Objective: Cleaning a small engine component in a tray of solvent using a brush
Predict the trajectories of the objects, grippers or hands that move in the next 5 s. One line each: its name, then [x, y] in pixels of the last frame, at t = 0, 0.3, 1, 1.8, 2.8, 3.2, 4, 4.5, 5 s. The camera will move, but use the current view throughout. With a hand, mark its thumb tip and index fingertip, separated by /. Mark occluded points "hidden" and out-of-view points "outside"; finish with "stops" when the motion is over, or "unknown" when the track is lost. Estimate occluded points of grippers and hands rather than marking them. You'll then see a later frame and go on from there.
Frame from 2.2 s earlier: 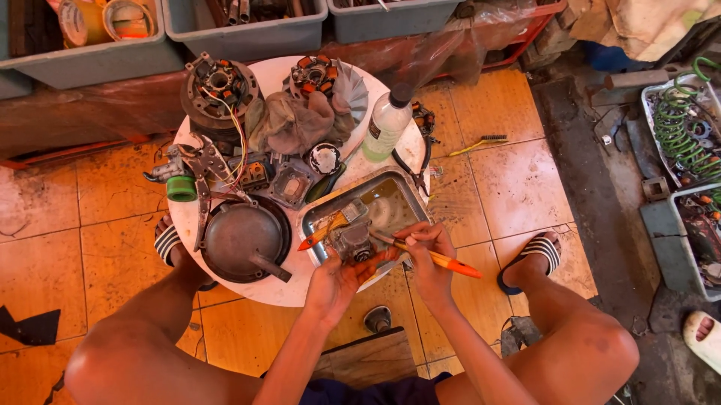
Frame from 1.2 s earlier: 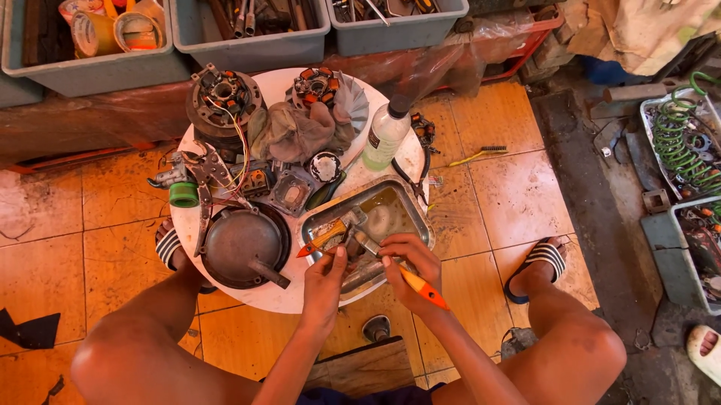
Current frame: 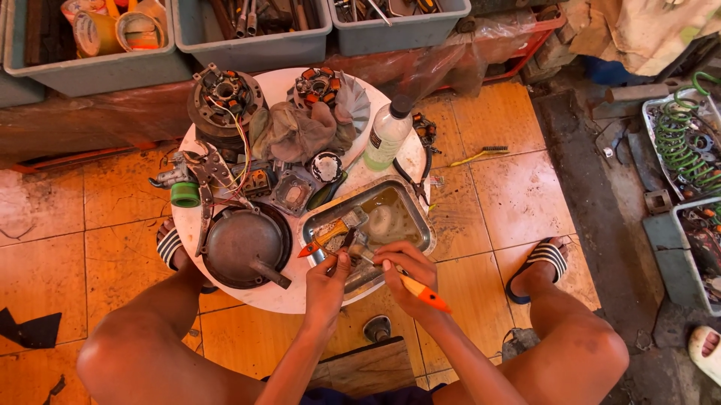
paintbrush with orange-tipped yellow handle: [401, 279] [395, 286] [405, 279] [382, 299] [394, 290] [395, 294] [405, 284] [397, 289] [391, 298]
left hand: [344, 253]/[351, 253] [344, 251]/[353, 253] [344, 249]/[352, 251] [339, 247]/[348, 266] [343, 248]/[355, 251] [344, 246]/[356, 251] [332, 242]/[353, 245] [330, 246]/[348, 247] [330, 250]/[347, 252]
right hand: [385, 259]/[375, 263] [377, 270]/[368, 270] [381, 259]/[370, 264] [364, 280]/[359, 270] [376, 273]/[365, 266] [375, 277]/[369, 269] [383, 266]/[378, 266] [377, 271]/[371, 274] [373, 274]/[371, 272]

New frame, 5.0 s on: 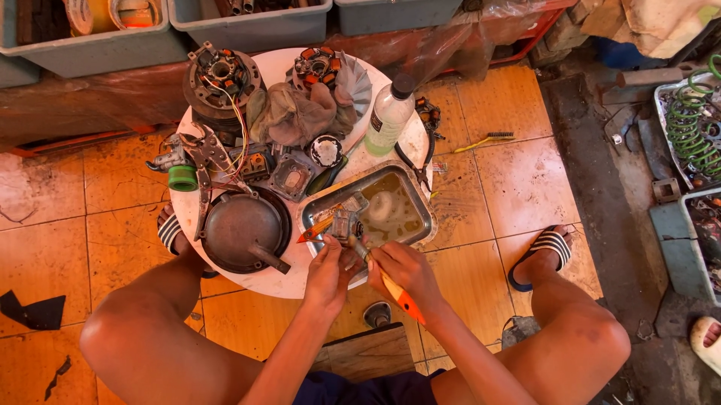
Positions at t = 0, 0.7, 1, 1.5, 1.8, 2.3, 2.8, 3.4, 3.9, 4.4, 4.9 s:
paintbrush with orange-tipped yellow handle: [390, 283] [382, 287] [382, 288] [388, 282] [398, 278] [420, 254] [424, 254] [429, 255] [425, 265] [426, 262] [431, 264]
small metal carburetor bowl: [345, 228] [345, 229] [342, 227] [340, 227] [345, 233] [357, 249] [356, 245] [352, 241] stops
left hand: [329, 235]/[347, 237] [324, 233]/[351, 233] [323, 233]/[346, 232] [318, 234]/[343, 228] [326, 240]/[345, 235] [337, 246]/[353, 244] [331, 249]/[345, 247] [328, 243]/[362, 239] stops
right hand: [372, 259]/[370, 257] [365, 265]/[365, 263] [363, 265]/[364, 263] [374, 264]/[373, 255] [378, 254]/[375, 252] [403, 234]/[395, 258] [406, 236]/[395, 261] [410, 236]/[401, 262] [403, 248]/[396, 276] [409, 242]/[405, 272] [410, 245]/[398, 267]

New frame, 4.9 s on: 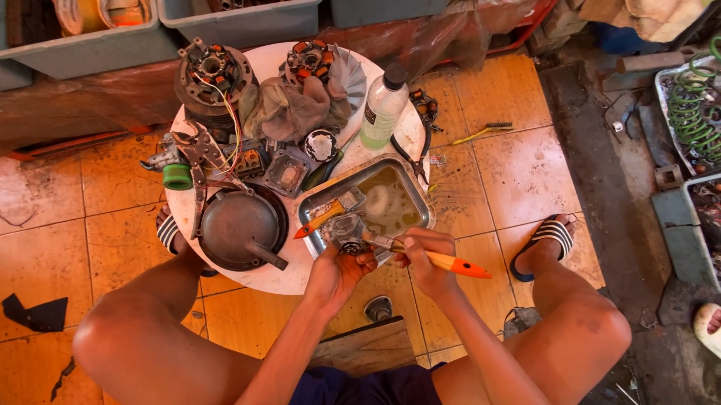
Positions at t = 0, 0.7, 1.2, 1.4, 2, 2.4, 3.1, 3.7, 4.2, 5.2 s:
paintbrush with orange-tipped yellow handle: [428, 256] [422, 256] [429, 257] [415, 255] [415, 228] [409, 225] [397, 256] [389, 264] stops
small metal carburetor bowl: [346, 235] [356, 229] [355, 231] [367, 238] [335, 225] [342, 234] [358, 246] [347, 242] [350, 244] [342, 241]
left hand: [329, 228]/[360, 232] [332, 231]/[359, 224] [355, 245]/[351, 248] [369, 253]/[362, 253] [311, 225]/[325, 215] [308, 220]/[341, 217] [350, 223]/[360, 214] [331, 220]/[343, 207] [331, 222]/[348, 212] [326, 220]/[339, 212]
right hand: [406, 237]/[395, 260] [406, 234]/[402, 262] [411, 234]/[404, 257] [399, 232]/[396, 258] [404, 219]/[401, 222] [395, 221]/[390, 208] [381, 257]/[369, 250] [366, 268]/[362, 266] [370, 261]/[363, 257] [368, 268]/[356, 265]

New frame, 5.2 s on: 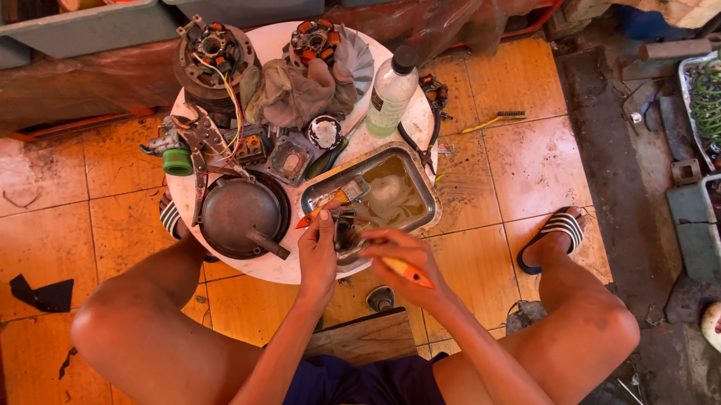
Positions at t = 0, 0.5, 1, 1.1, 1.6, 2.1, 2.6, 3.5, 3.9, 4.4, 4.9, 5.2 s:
paintbrush with orange-tipped yellow handle: [390, 261] [392, 258] [394, 253] [391, 251] [402, 248] [389, 264] stops
left hand: [328, 211]/[342, 203] [335, 212]/[350, 207] [331, 212]/[352, 210] [326, 211]/[350, 208] [328, 213]/[357, 215] [334, 218]/[360, 224] [339, 218]/[361, 225] [337, 215]/[359, 215] [339, 216]/[360, 216] [339, 217]/[357, 216] stops
right hand: [371, 262]/[359, 260] [374, 252]/[360, 248] [373, 250]/[365, 250] [373, 245]/[364, 245] [376, 240]/[371, 239] [364, 257]/[357, 261] [366, 254]/[361, 260] [363, 256]/[360, 259] [365, 260]/[360, 266] [367, 259]/[364, 264] [363, 264]/[359, 264] [363, 264]/[360, 263]

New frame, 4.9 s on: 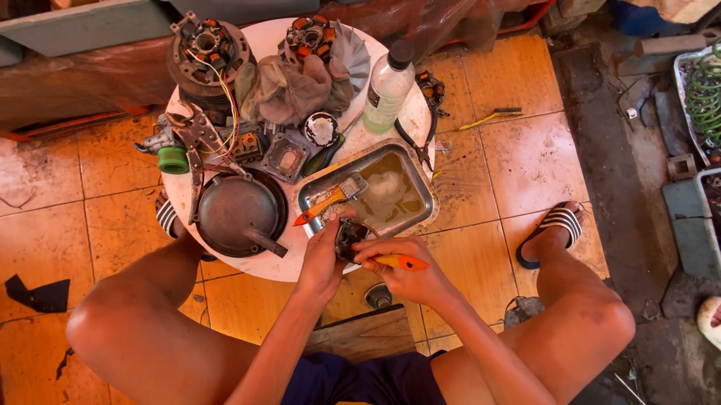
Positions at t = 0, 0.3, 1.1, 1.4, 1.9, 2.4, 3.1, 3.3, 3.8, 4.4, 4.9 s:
paintbrush with orange-tipped yellow handle: [386, 259] [391, 257] [395, 252] [394, 265] [397, 262] [400, 254] [406, 243] [405, 248] [391, 268] [403, 254] [403, 257]
left hand: [335, 214]/[352, 213] [337, 212]/[354, 210] [341, 213]/[359, 218] [346, 218]/[357, 228] [353, 209]/[361, 222] [353, 214]/[362, 226] [354, 218]/[360, 216] [343, 215]/[353, 210] [340, 220]/[355, 213] stops
right hand: [363, 261]/[359, 260] [363, 260]/[360, 259] [375, 248]/[367, 245] [392, 264]/[360, 257] [389, 256]/[364, 257] [390, 252]/[370, 256] [381, 244]/[380, 240] [378, 252]/[375, 249] [356, 262]/[353, 256] [370, 250]/[366, 248] [379, 253]/[372, 253]

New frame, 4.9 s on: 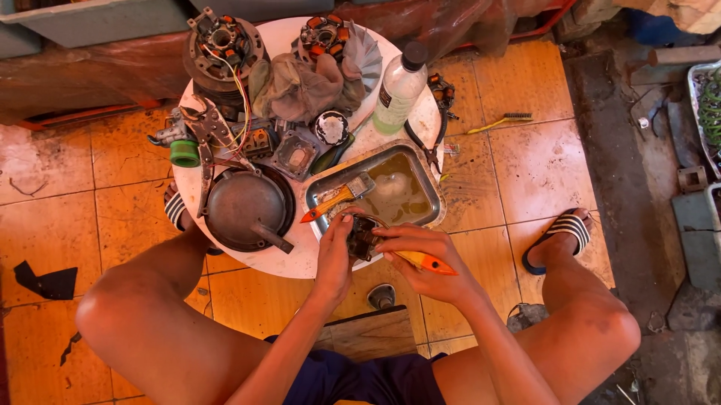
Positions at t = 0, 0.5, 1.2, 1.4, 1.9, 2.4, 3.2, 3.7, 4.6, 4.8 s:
paintbrush with orange-tipped yellow handle: [408, 256] [414, 260] [402, 265] [401, 265] [410, 246] [402, 258] [399, 263] [402, 265] [405, 270] [398, 271]
right hand: [384, 252]/[377, 252] [391, 254]/[377, 253] [399, 259]/[374, 268] [397, 258]/[374, 268] [383, 249]/[377, 249] [377, 252]/[370, 252] [372, 259]/[371, 260] stops

